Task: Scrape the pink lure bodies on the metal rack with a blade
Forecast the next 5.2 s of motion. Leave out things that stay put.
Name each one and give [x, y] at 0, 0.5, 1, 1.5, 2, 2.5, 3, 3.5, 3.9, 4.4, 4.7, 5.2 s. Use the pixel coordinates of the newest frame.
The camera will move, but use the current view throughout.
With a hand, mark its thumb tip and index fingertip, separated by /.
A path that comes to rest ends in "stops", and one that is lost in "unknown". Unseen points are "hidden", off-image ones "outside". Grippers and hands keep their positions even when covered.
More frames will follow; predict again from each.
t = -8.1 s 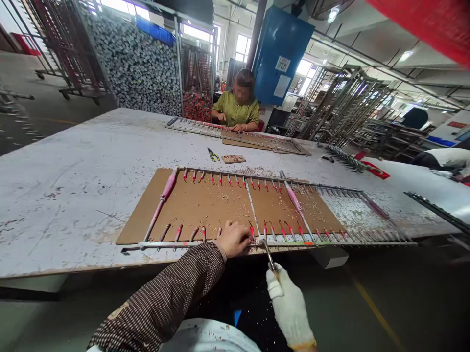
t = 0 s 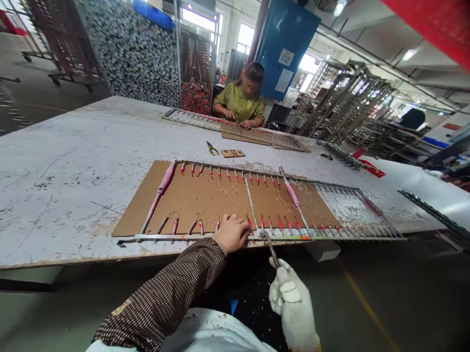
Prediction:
small metal hammer: [272, 251] [293, 252] [274, 255] [263, 262] [269, 266] [279, 267] [277, 252] [288, 259] [303, 258] [319, 278] [301, 258] [301, 269]
left hand: [249, 233]/[247, 235] [248, 234]/[247, 235] [248, 235]/[248, 235] [248, 234]/[247, 235] [239, 228]/[235, 231] [254, 230]/[251, 230] [254, 235]/[257, 237] stops
right hand: [277, 266]/[268, 262] [287, 275]/[278, 264] [275, 273]/[264, 268] [267, 273]/[256, 274] [274, 283]/[261, 279] [284, 285]/[271, 280] [286, 266]/[272, 264] [285, 276]/[274, 271] [290, 277]/[278, 282] [287, 282]/[275, 278] [283, 280]/[271, 276] [277, 279]/[268, 277]

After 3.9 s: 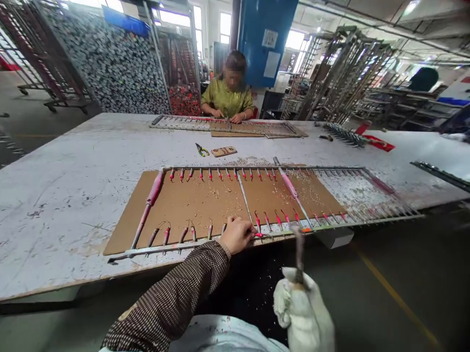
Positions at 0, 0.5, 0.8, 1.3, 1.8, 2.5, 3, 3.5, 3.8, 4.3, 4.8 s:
small metal hammer: [300, 256] [318, 277] [299, 256] [300, 268] [268, 259] [312, 260] [268, 253] [272, 254] [272, 255] [300, 252] [299, 252]
right hand: [286, 279]/[276, 283] [283, 285]/[274, 279] [279, 282]/[270, 277] [273, 281]/[267, 278] [272, 276]/[262, 279] [288, 279]/[277, 271] [277, 272]/[268, 273] [275, 270]/[268, 267] [279, 269]/[270, 267] [288, 277]/[280, 264] [283, 272]/[273, 266]

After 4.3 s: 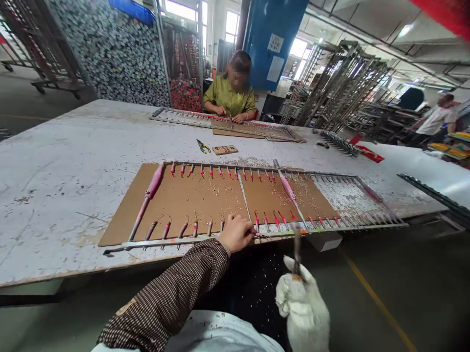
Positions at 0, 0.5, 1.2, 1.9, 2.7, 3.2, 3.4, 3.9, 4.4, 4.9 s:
small metal hammer: [297, 252] [296, 252] [306, 260] [295, 251] [299, 250] [284, 252] [282, 250] [308, 255] [271, 254] [281, 252]

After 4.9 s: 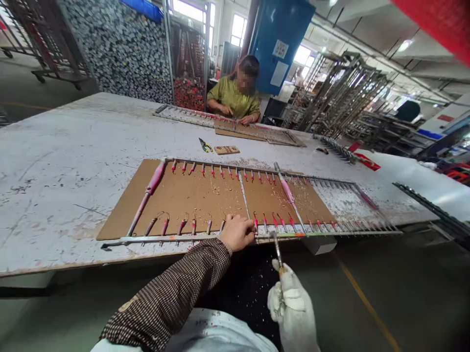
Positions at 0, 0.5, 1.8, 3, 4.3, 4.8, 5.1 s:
small metal hammer: [278, 252] [292, 251] [285, 252] [271, 256] [291, 249] [282, 253] [290, 257]
right hand: [282, 274]/[271, 264] [290, 271]/[280, 261] [292, 264]/[278, 267] [281, 266]/[269, 269] [288, 269]/[274, 260] [283, 272]/[270, 267] [291, 280]/[275, 270]

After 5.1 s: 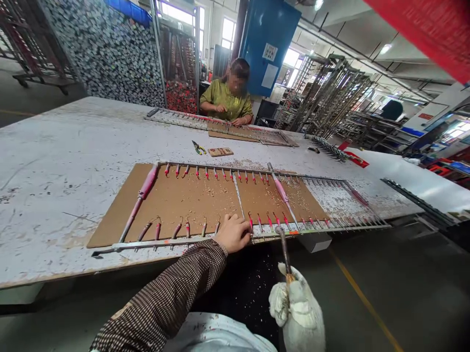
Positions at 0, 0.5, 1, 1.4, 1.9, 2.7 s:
small metal hammer: [285, 254] [278, 251] [263, 257] [265, 259] [273, 250] [273, 254]
right hand: [286, 276]/[271, 268] [279, 272]/[267, 268] [274, 268]/[263, 269] [275, 271]/[264, 273] [277, 271]/[264, 271] [283, 266]/[267, 267]

